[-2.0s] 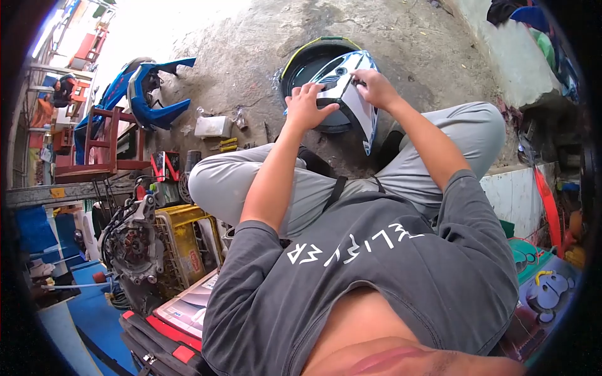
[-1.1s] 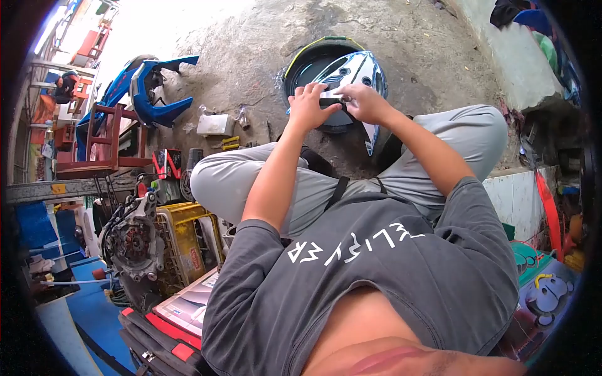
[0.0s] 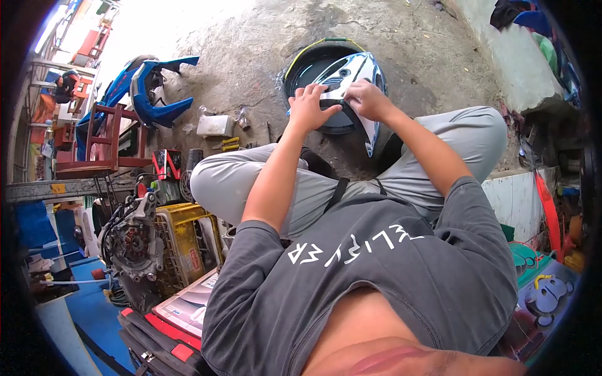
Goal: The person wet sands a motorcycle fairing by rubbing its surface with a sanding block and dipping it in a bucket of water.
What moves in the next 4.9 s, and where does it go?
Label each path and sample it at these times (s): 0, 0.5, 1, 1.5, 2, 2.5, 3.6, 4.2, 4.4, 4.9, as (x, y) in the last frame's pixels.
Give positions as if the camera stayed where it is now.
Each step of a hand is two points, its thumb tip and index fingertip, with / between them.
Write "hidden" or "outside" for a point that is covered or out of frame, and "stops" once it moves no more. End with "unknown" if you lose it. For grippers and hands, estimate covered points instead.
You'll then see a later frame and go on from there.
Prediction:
white and blue motorcycle fairing: (348, 83) (350, 87) (349, 86) (346, 87) (335, 103) (335, 102) (337, 112) stops
small dark sanding block: hidden (361, 83) (364, 87) (356, 86) (344, 100) (348, 102) (358, 126) (371, 96) (358, 102) (363, 98)
left hand: (339, 109)/(324, 88) (340, 109)/(325, 87) (339, 108)/(318, 87) (342, 110)/(317, 86) (323, 101)/(297, 86) (327, 101)/(309, 85) (330, 134)/(307, 97) (326, 144)/(303, 99) (327, 145)/(303, 98) (328, 145)/(304, 93)
right hand: (353, 97)/(350, 96) (361, 85)/(358, 83) (363, 85)/(362, 83) (357, 88)/(354, 85) (347, 103)/(344, 100) (345, 107)/(347, 101) (353, 127)/(356, 122) (368, 100)/(369, 91) (358, 108)/(358, 95) (348, 110)/(350, 100)

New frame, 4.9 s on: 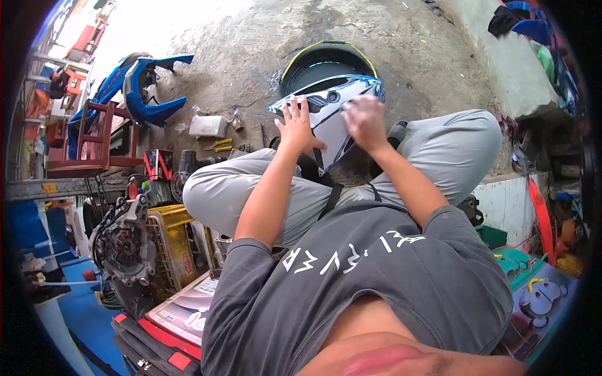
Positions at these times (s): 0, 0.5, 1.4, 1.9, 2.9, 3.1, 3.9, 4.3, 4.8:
small dark sanding block: (361, 102) (366, 98) hidden hidden (362, 94) (360, 96) (349, 106) (343, 110) (342, 112)
right hand: (345, 114)/(348, 104) (362, 97)/(365, 93) (359, 100)/(362, 96) (334, 124)/(335, 119) (358, 99)/(358, 92) (340, 114)/(340, 108) (340, 117)/(341, 111) (342, 115)/(343, 107) (343, 113)/(345, 107)

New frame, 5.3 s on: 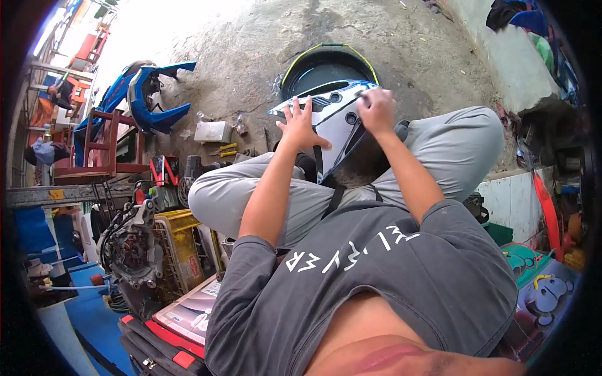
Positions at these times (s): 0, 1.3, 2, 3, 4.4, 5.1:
small dark sanding block: (362, 97) (362, 100) (365, 95) (357, 101) (374, 93) (371, 94)

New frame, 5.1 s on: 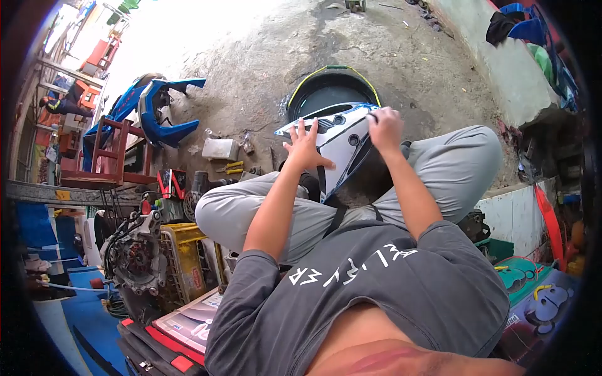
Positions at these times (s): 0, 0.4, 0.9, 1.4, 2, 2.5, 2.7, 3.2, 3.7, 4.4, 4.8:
small dark sanding block: (373, 117) (376, 115) (363, 122) (345, 134) (377, 116) (357, 127) (366, 120) (376, 116) (375, 118) (345, 134) (344, 136)
right hand: (368, 119)/(370, 117) (371, 113)/(373, 113) (360, 124)/(363, 120) (347, 135)/(348, 129) (373, 117)/(375, 113) (355, 129)/(355, 123) (364, 123)/(365, 117) (372, 118)/(373, 113) (371, 120)/(372, 115) (347, 135)/(347, 129) (345, 136)/(344, 130)

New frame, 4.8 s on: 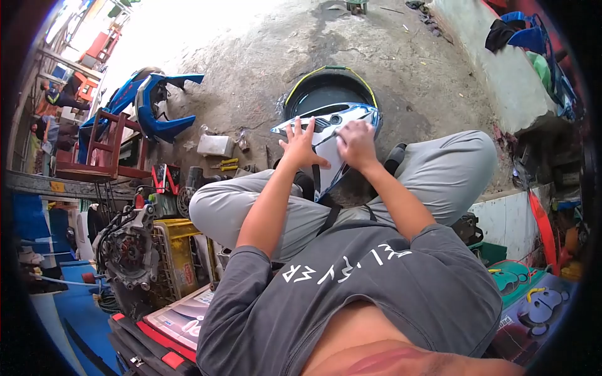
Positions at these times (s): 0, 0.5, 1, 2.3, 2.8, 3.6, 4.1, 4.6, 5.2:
small dark sanding block: (340, 135) (357, 122) (374, 116) (378, 117) (360, 121) (373, 116) (358, 119) (362, 118) (365, 116)
right hand: (341, 136)/(341, 130) (355, 124)/(357, 120) (372, 116)/(375, 112) (371, 116)/(371, 113) (359, 123)/(361, 119) (368, 115)/(370, 113) (358, 120)/(360, 118) (343, 133)/(345, 129) (363, 116)/(364, 113)

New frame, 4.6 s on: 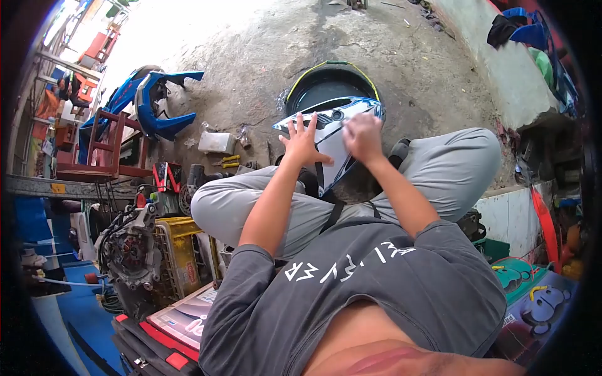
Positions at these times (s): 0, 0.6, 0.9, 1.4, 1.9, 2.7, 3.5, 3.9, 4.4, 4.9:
small dark sanding block: (365, 113) (368, 112) (340, 129) (354, 120) (367, 111) (362, 111) (374, 110) (374, 111) (362, 118) (354, 121)
right hand: (346, 128)/(347, 125) (366, 111)/(367, 108) (341, 133)/(342, 126) (342, 130)/(344, 128) (365, 113)/(366, 109) (360, 112)/(362, 109) (372, 111)/(374, 106) (372, 111)/(374, 105) (359, 123)/(359, 116) (354, 124)/(353, 119)

